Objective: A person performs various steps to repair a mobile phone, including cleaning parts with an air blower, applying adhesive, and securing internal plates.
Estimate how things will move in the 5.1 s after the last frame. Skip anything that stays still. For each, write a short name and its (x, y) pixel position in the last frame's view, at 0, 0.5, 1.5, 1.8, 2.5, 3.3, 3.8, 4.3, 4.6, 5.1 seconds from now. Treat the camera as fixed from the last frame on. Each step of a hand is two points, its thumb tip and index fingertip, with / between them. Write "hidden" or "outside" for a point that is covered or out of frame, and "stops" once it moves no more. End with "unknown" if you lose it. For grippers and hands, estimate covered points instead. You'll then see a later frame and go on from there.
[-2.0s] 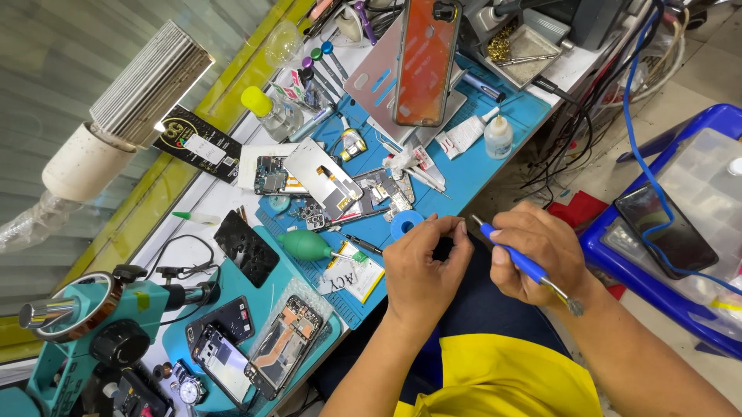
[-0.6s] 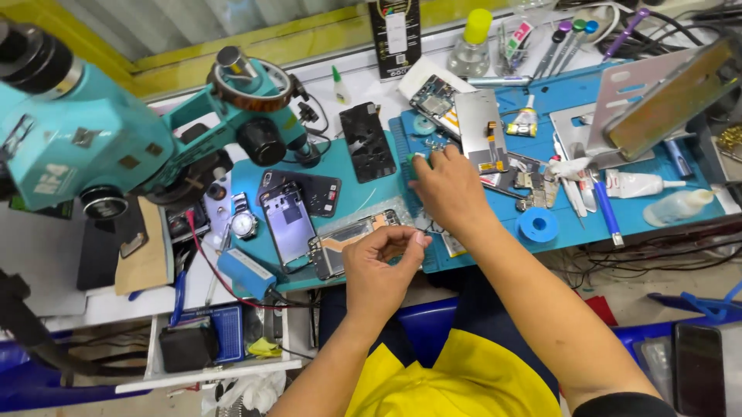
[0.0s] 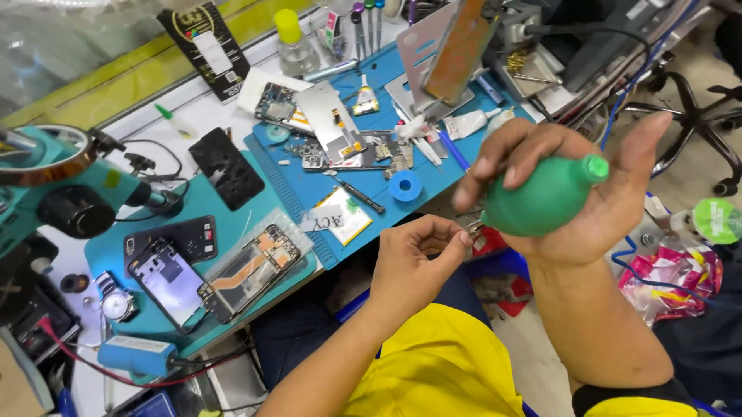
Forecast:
green rubber air blower: (538, 197) (622, 218) (589, 219) (553, 161) (379, 107) stops
tiny thin phone part: (471, 235) (504, 233) (491, 231) (471, 229) (309, 236) (313, 237) (327, 233) (331, 236) (369, 206) (398, 197)
left hand: (464, 234)/(467, 244) (499, 234)/(499, 240) (486, 231)/(488, 236) (464, 231)/(466, 240) (304, 239)/(307, 241) (307, 240)/(311, 238) (320, 235)/(322, 236) (320, 240)/(324, 241) (292, 282)/(273, 256) (285, 283)/(225, 224)
right hand: (656, 125)/(512, 186) (740, 140)/(580, 215) (700, 146)/(571, 211) (622, 96)/(537, 138) (342, 144)/(337, 141) (343, 217)/(342, 222) (338, 232)/(333, 226) (337, 230)/(334, 228) (373, 204)/(373, 201) (401, 197)/(405, 189)

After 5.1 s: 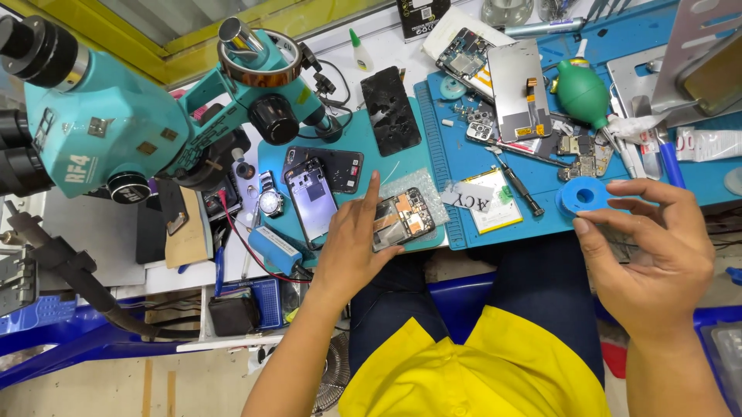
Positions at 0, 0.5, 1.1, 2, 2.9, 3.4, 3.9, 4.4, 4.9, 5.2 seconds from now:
black phone frame with copper-lined side: (385, 225) (410, 233) (455, 243) (461, 248) (467, 233) (476, 229) (465, 222) (474, 237) (479, 250) (485, 265)
tiny thin phone part: (576, 214) (574, 197) (475, 156) (485, 163) (507, 199) (485, 205) (472, 208) (480, 218) (502, 212) (514, 179)
left hand: (404, 250)/(374, 176) (362, 216)/(434, 195) (414, 208)/(490, 216) (424, 216)/(468, 198) (453, 220)/(446, 214) (475, 229)/(478, 206) (466, 219)/(469, 209) (474, 227)/(478, 224) (482, 240)/(484, 236) (489, 257)/(491, 251)
right hand: (579, 216)/(592, 208) (576, 195)/(589, 193) (483, 157)/(483, 155) (493, 166)/(492, 159) (512, 201)/(513, 197) (487, 209)/(494, 203) (492, 223)/(474, 206) (508, 217)/(486, 212) (507, 219)/(511, 209) (517, 183)/(524, 179)

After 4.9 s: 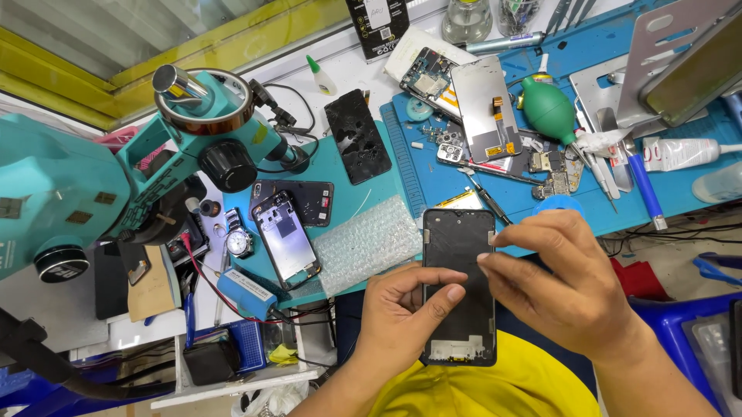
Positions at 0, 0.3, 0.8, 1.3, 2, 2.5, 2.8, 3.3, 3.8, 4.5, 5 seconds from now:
black phone frame with copper-lined side: (459, 287) (467, 303) (469, 302) (469, 303) (469, 303) (469, 304) (469, 305) (468, 308) (469, 309) (469, 305) (459, 299)
tiny thin phone part: (478, 259) (486, 223) (484, 226) (483, 227) (485, 227) (486, 228) (485, 229) (487, 230) hidden hidden hidden
left hand: (460, 286)/(462, 278) (469, 304)/(470, 295) (468, 305)/(474, 300) (468, 305)/(476, 301) (469, 306)/(476, 299) (469, 307)/(477, 302) (469, 307)/(477, 302) (465, 306)/(473, 301) (464, 307)/(472, 302) (465, 303)/(474, 299) (452, 294)/(430, 240)
right hand: (483, 267)/(487, 256) (490, 227)/(497, 224) (488, 229)/(493, 227) (490, 227)/(493, 228) (492, 232)/(495, 229) (492, 237)/(494, 233) (494, 238)/(493, 232) (500, 239)/(495, 231) (498, 230)/(497, 240) (490, 228)/(491, 235) (537, 143)/(528, 121)

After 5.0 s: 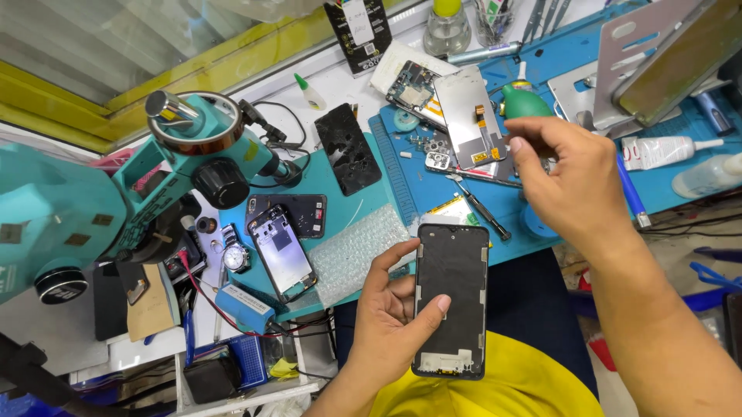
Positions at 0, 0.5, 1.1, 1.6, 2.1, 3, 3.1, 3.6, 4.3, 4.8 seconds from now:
green rubber air blower: (526, 108) (526, 108) (526, 108) (526, 108) (508, 92) (390, 211) (372, 209) (412, 269) (449, 178) (419, 148)
black phone frame with copper-lined side: (451, 301) (447, 309) (449, 309) (448, 295) (415, 263) (418, 252) (415, 249) (377, 208) (405, 230) (412, 236)
left hand: (444, 297)/(420, 245) (440, 306)/(412, 237) (442, 308)/(414, 236) (441, 294)/(410, 229) (408, 265)/(386, 227) (406, 254)/(388, 215) (405, 252)/(388, 213) (375, 222)/(358, 196) (411, 254)/(362, 201) (418, 262)/(368, 205)
right hand: (517, 147)/(508, 126) (467, 236)/(462, 238) (470, 237)/(464, 244) (470, 207)/(467, 213) (506, 112)/(526, 83) (459, 136)/(391, 189) (446, 133)/(374, 189) (468, 179)/(406, 254) (529, 99)/(444, 157) (513, 68)/(415, 127)

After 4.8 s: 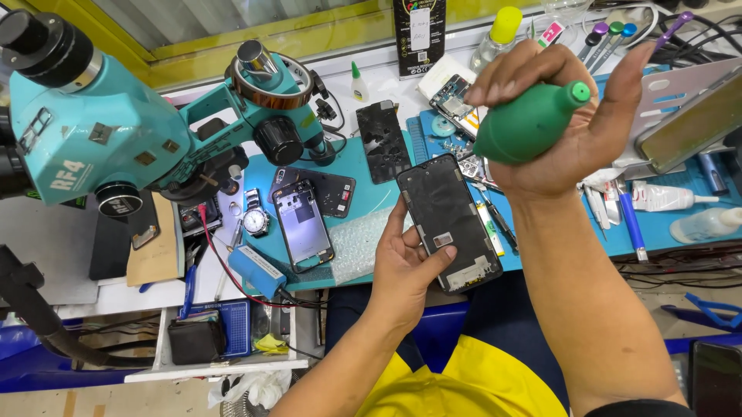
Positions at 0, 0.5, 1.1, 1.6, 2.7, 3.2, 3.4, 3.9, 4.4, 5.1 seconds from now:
green rubber air blower: (527, 125) (555, 137) (495, 162) (553, 115) (547, 138) stops
black phone frame with copper-lined side: (449, 225) (459, 229) (442, 224) (395, 224) (401, 230) (370, 267) (351, 280) (298, 300) (352, 277) (374, 245)
left hand: (454, 248)/(408, 191) (462, 253)/(418, 194) (440, 241)/(402, 194) (385, 236)/(350, 198) (352, 251)/(381, 210) (358, 305)/(397, 235) (338, 318)/(377, 251) (287, 350)/(329, 266) (328, 318)/(384, 248) (337, 284)/(415, 205)
right hand: (638, 69)/(518, 110) (654, 79)/(537, 123) (563, 101)/(491, 148) (547, 133)/(569, 99) (413, 289)/(459, 215) (395, 324)/(426, 244) (407, 331)/(426, 272) (640, 220)/(609, 249) (604, 118)/(604, 104) (566, 91)/(577, 91)

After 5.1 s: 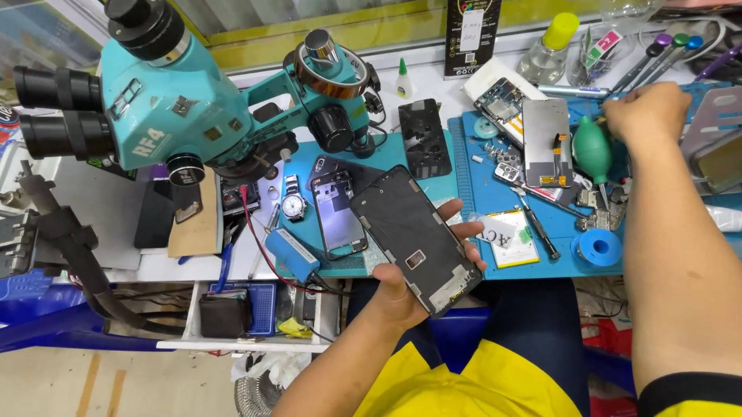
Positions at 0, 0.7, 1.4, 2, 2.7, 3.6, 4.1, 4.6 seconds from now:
black phone frame with copper-lined side: (416, 241) (378, 248) (419, 238) (455, 215) (473, 216) (450, 235) (465, 229) (468, 229)
left hand: (379, 275)/(458, 206) (342, 295)/(414, 211) (412, 267)/(447, 206) (407, 224)/(449, 198) (441, 232)/(450, 211) (441, 238)/(444, 219) (459, 247)/(461, 221) (459, 240)/(452, 222)
right hand: (613, 105)/(624, 106) (436, 218)/(429, 209) (434, 300)/(426, 262) (466, 271)/(464, 241) (483, 276)/(514, 214) (460, 288)/(489, 244) (474, 291)/(515, 230) (476, 286)/(511, 217)

